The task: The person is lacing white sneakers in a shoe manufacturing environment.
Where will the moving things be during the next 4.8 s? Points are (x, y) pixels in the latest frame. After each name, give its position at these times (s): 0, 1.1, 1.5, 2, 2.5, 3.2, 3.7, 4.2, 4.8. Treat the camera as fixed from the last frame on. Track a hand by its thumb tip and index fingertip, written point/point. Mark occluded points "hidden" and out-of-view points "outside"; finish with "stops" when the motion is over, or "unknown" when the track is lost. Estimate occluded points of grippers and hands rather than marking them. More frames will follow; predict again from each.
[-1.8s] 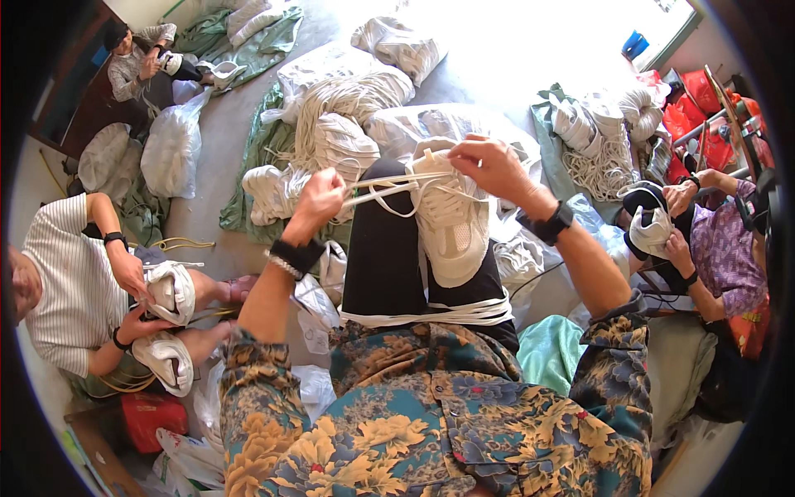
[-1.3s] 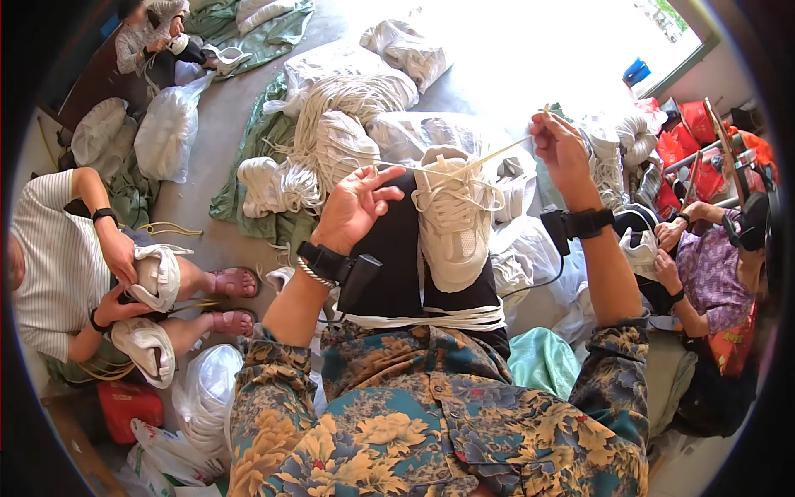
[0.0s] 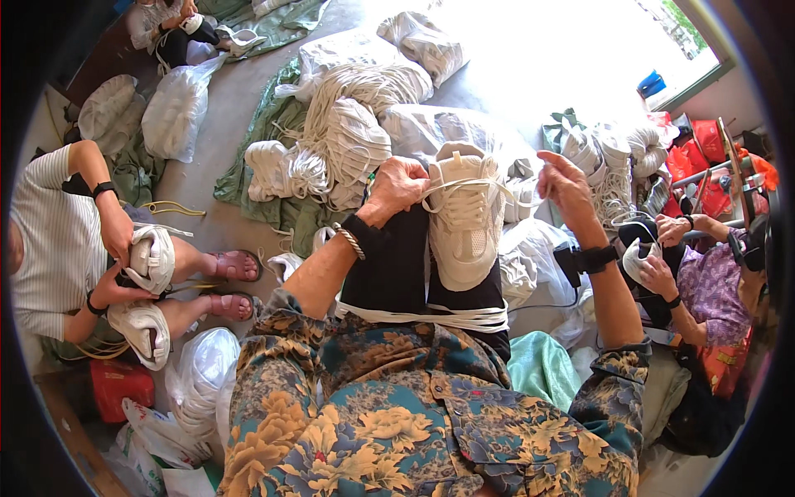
white laced sneaker upper: (466, 219) (468, 222) (468, 221) (477, 232) (470, 226) (471, 221) (475, 214) (511, 208) (522, 203)
white shoelace: (462, 189) (467, 189) (460, 185) (420, 183) (481, 180) (449, 172) (475, 180) (533, 165) (528, 177)
left hand: (429, 179)/(428, 184) (430, 176)/(432, 168) (430, 179)/(426, 175) (488, 171)/(487, 168) (478, 166)/(473, 163) (388, 152)/(383, 151) (433, 206)/(434, 203) (457, 187)/(460, 201) (489, 173)/(480, 171)
right hand: (550, 163)/(540, 160) (492, 173)/(482, 168) (491, 178)/(489, 174) (488, 172)/(486, 169) (486, 176)/(486, 173) (487, 152)/(485, 148) (503, 149)/(488, 139) (551, 165)/(543, 143) (565, 159)/(536, 157)

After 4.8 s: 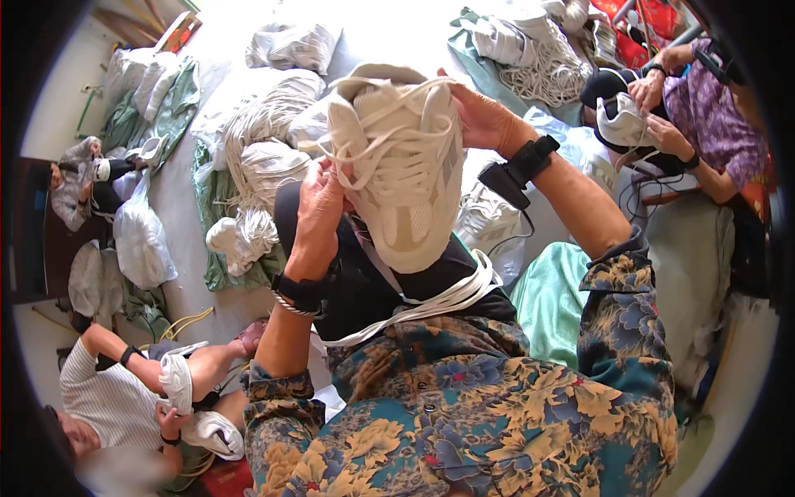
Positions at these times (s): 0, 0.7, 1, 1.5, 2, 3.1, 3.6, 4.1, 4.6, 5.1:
white laced sneaker upper: (397, 168) (483, 218) (479, 211) (460, 200) (458, 193) stops
white shoelace: (391, 134) (491, 198) (478, 186) (455, 179) (448, 173) stops
left hand: (351, 159)/(353, 157) (446, 202)/(447, 203) (361, 186)/(366, 180) (258, 230)/(262, 221) (257, 263)/(234, 251) (254, 234)/(228, 228) stops
right hand: (438, 76)/(406, 96) (520, 185)/(508, 189) (493, 183)/(496, 170) (460, 184)/(470, 158) (520, 254)/(515, 250) (450, 250)/(479, 247) (455, 251)/(479, 247) (462, 250)/(477, 237) (472, 251)/(479, 237) (466, 229)/(479, 238)

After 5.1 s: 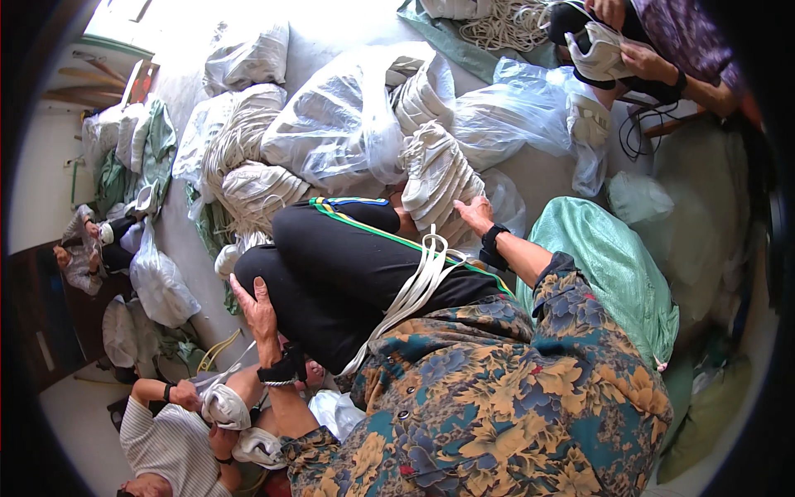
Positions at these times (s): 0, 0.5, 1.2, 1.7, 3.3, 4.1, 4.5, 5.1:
right hand: (453, 202)/(470, 207) (454, 194)/(474, 203) (470, 199)/(479, 199) (495, 214)/(486, 220) (483, 229)/(483, 223) (467, 233)/(471, 235) (468, 233)/(470, 235) (472, 207)/(483, 213)

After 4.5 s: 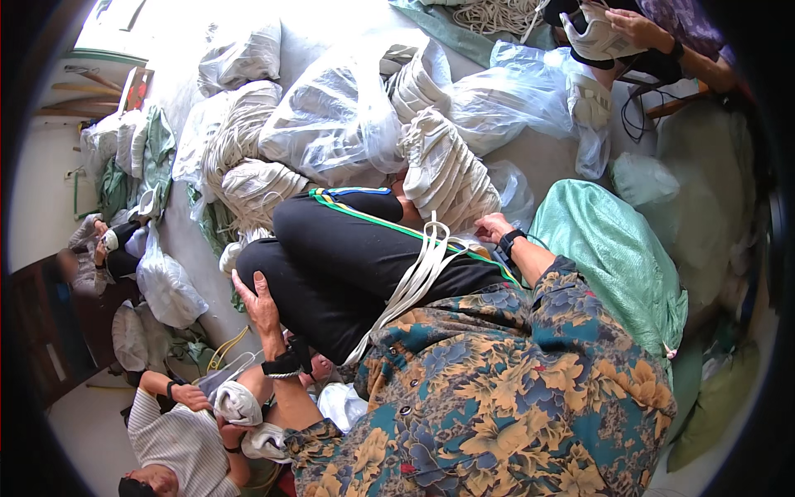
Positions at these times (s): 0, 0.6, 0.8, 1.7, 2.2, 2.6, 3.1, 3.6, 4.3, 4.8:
white unlaced sneaker upper: hidden hidden hidden (336, 305) (337, 316) (320, 303) (340, 282) (353, 276) (284, 280) (299, 288)
white unlaced sneaker upper: hidden hidden hidden (328, 281) (328, 281) (328, 281) (333, 258) (353, 260) (282, 260) (355, 192)
right hand: (473, 221)/(475, 223) (476, 194)/(488, 200) (465, 189)/(474, 203) (466, 161)/(473, 170) (459, 152)/(467, 159) (470, 156)/(476, 164) (475, 157)/(481, 166) (487, 162)/(490, 171) (470, 136)/(469, 148) (443, 150)/(428, 94)

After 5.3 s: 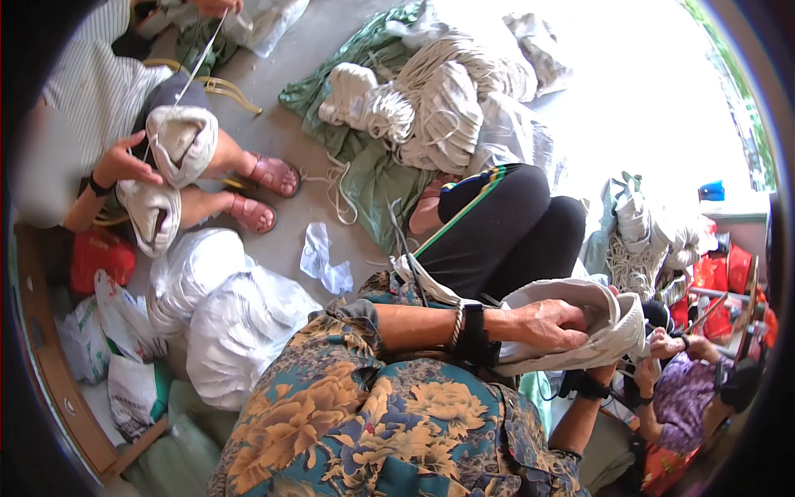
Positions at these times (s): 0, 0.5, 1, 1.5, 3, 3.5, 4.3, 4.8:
white unlaced sneaker upper: (553, 323) (554, 296) (551, 270) (540, 268) (554, 244) (545, 237) (577, 219) (536, 222)
white unlaced sneaker upper: (617, 333) (628, 286) (622, 278) (585, 281) (582, 253) (580, 253) (600, 290) (565, 264)
left hand: (580, 341)/(581, 335) (586, 327)/(579, 315) (573, 255)/(568, 272) (565, 235)/(579, 246) (547, 248)/(540, 225) (556, 221)/(550, 211) (580, 213)/(590, 213) (536, 231)/(537, 227)
right hand: (610, 317)/(603, 286) (591, 294)/(590, 266) (611, 279)/(616, 251) (623, 244)/(607, 238) (630, 227)/(618, 221) (628, 231)/(619, 211) (644, 278)/(643, 265) (595, 219)/(593, 214)

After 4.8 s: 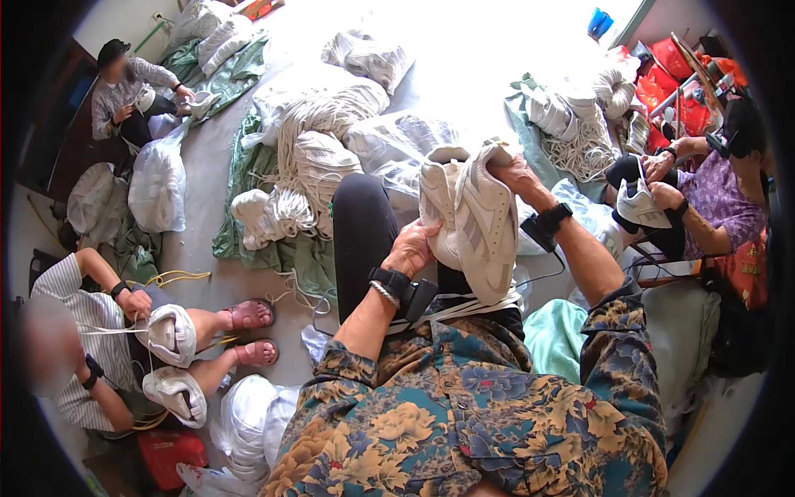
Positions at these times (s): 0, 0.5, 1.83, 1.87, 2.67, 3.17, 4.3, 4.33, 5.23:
white unlaced sneaker upper: (441, 209) (444, 202) (427, 214) (426, 214) hidden hidden hidden hidden hidden
white unlaced sneaker upper: (487, 224) (483, 225) (458, 208) (458, 207) (450, 215) (447, 212) stops
left hand: (440, 219)/(444, 212) (429, 170)/(409, 158) (428, 176)/(436, 161) (425, 176)/(435, 161) (432, 163)/(428, 149) (420, 179)/(402, 162) (455, 267)/(434, 245) (452, 277)/(432, 255) (428, 268)/(428, 278)
right hand: (480, 164)/(478, 160) (483, 166)/(480, 163) (440, 140)/(450, 142) (438, 142)/(453, 143) (450, 147)/(441, 151) (452, 152)/(451, 143) (438, 170)/(456, 139) (444, 174)/(461, 144) (550, 215)/(537, 222)

